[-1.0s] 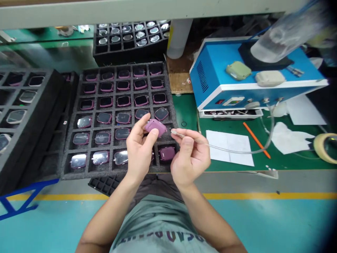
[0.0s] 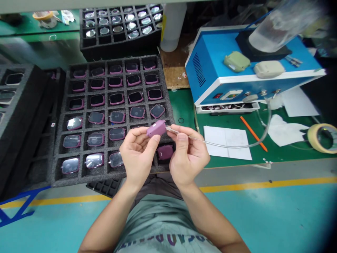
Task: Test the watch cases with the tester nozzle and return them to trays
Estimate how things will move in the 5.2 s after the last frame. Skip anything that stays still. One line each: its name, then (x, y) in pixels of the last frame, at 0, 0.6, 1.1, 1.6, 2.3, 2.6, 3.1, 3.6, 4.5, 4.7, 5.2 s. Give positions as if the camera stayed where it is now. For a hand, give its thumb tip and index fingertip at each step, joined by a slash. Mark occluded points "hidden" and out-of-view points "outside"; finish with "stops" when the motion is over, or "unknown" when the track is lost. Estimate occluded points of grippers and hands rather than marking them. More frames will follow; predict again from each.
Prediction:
tester nozzle with clear tube: (175, 131) (175, 131) (176, 131) (176, 128) (175, 129) (175, 129) (175, 129) (175, 129) (175, 129) (175, 129) (183, 133)
left hand: (160, 135)/(151, 131) (161, 135)/(152, 131) (164, 137)/(154, 133) (164, 136)/(154, 131) (164, 136)/(154, 133) (165, 136)/(154, 133) (164, 136)/(154, 133) (163, 136)/(153, 132) (163, 137)/(154, 133) (162, 136)/(153, 133) (158, 132)/(151, 124)
right hand: (181, 134)/(178, 128) (182, 134)/(179, 129) (184, 134)/(180, 129) (183, 131)/(176, 127) (183, 131)/(175, 128) (182, 131)/(174, 128) (182, 131)/(174, 128) (182, 131)/(175, 127) (182, 131)/(174, 128) (182, 131)/(174, 127) (198, 132)/(189, 130)

